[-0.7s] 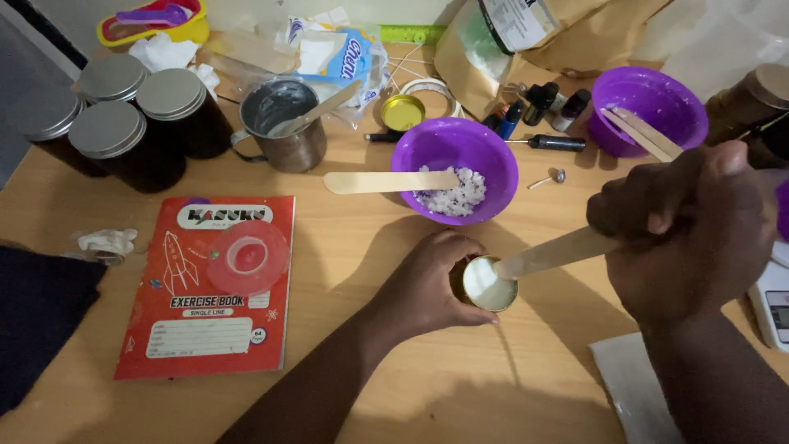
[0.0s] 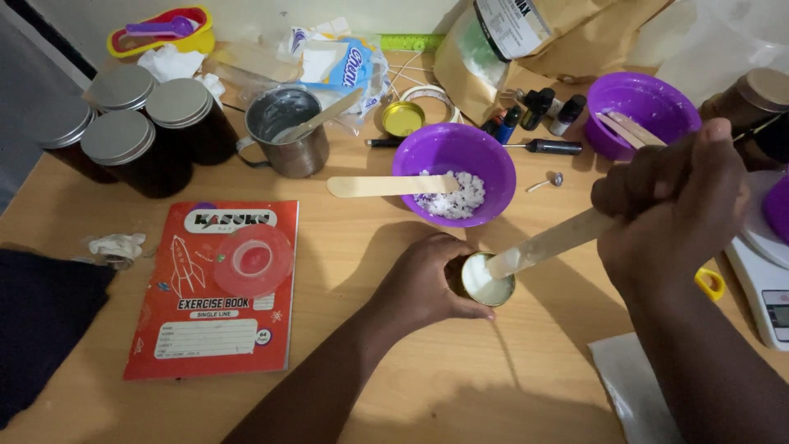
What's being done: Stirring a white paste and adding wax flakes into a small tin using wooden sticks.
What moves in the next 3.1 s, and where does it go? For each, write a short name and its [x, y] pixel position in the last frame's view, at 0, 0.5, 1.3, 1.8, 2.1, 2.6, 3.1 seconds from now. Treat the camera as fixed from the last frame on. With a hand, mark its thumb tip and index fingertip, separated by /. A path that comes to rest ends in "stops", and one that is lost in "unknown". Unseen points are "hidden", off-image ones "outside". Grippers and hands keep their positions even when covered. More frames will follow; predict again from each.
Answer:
wooden stirring stick: [577, 231] [566, 228] [549, 229] [551, 218] [562, 231] [594, 239] [616, 262]
right hand: [716, 127]/[674, 194] [687, 121]/[667, 179] [635, 134]/[635, 174] [615, 143]/[597, 154] [617, 192]/[580, 196] [621, 213]/[599, 217] [624, 252]/[605, 245]

